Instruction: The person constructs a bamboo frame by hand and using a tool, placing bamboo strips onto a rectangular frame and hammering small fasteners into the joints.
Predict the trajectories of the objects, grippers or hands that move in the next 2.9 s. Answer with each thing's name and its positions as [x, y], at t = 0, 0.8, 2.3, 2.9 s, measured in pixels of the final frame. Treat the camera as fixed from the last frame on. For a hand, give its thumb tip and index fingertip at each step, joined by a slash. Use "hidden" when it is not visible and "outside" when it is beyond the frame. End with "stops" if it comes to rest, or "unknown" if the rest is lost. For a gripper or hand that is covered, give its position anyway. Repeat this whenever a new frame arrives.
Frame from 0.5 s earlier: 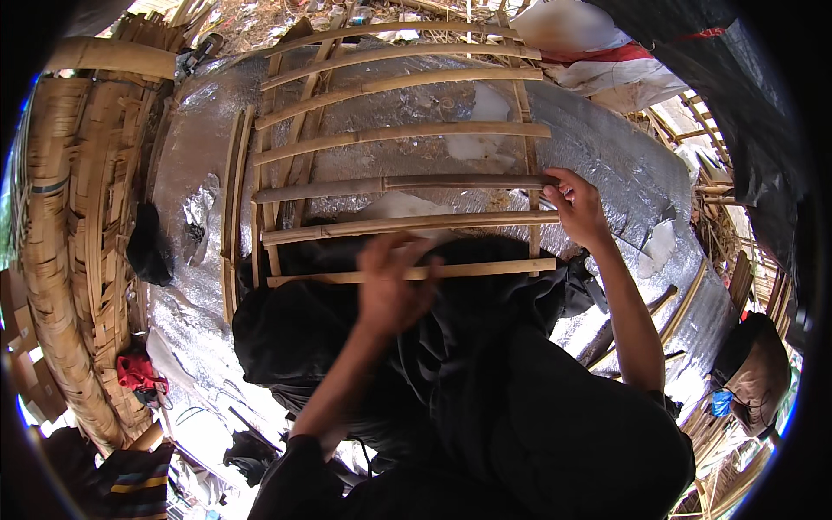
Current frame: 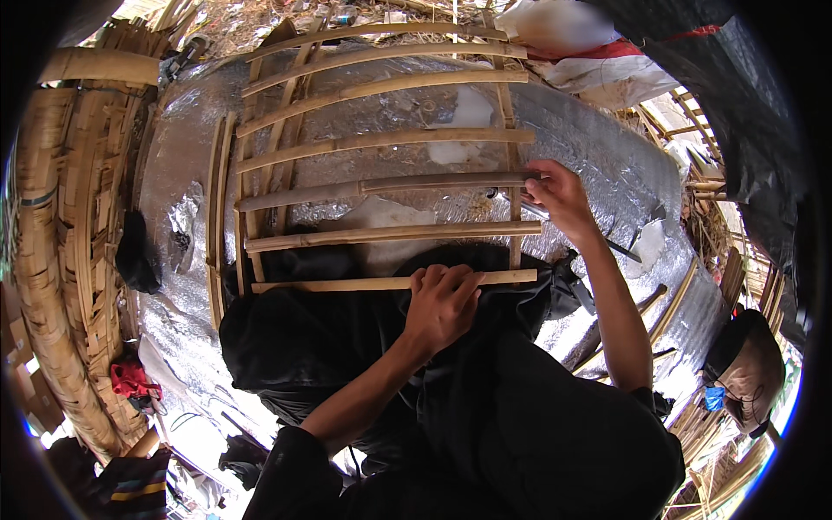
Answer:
left hand: [473, 294]/[483, 275] [465, 304]/[474, 285] [504, 245]/[509, 227] [492, 166]/[479, 165]
right hand: [527, 181]/[527, 167] [518, 182]/[513, 171] [513, 184]/[507, 170] [512, 181]/[504, 168]

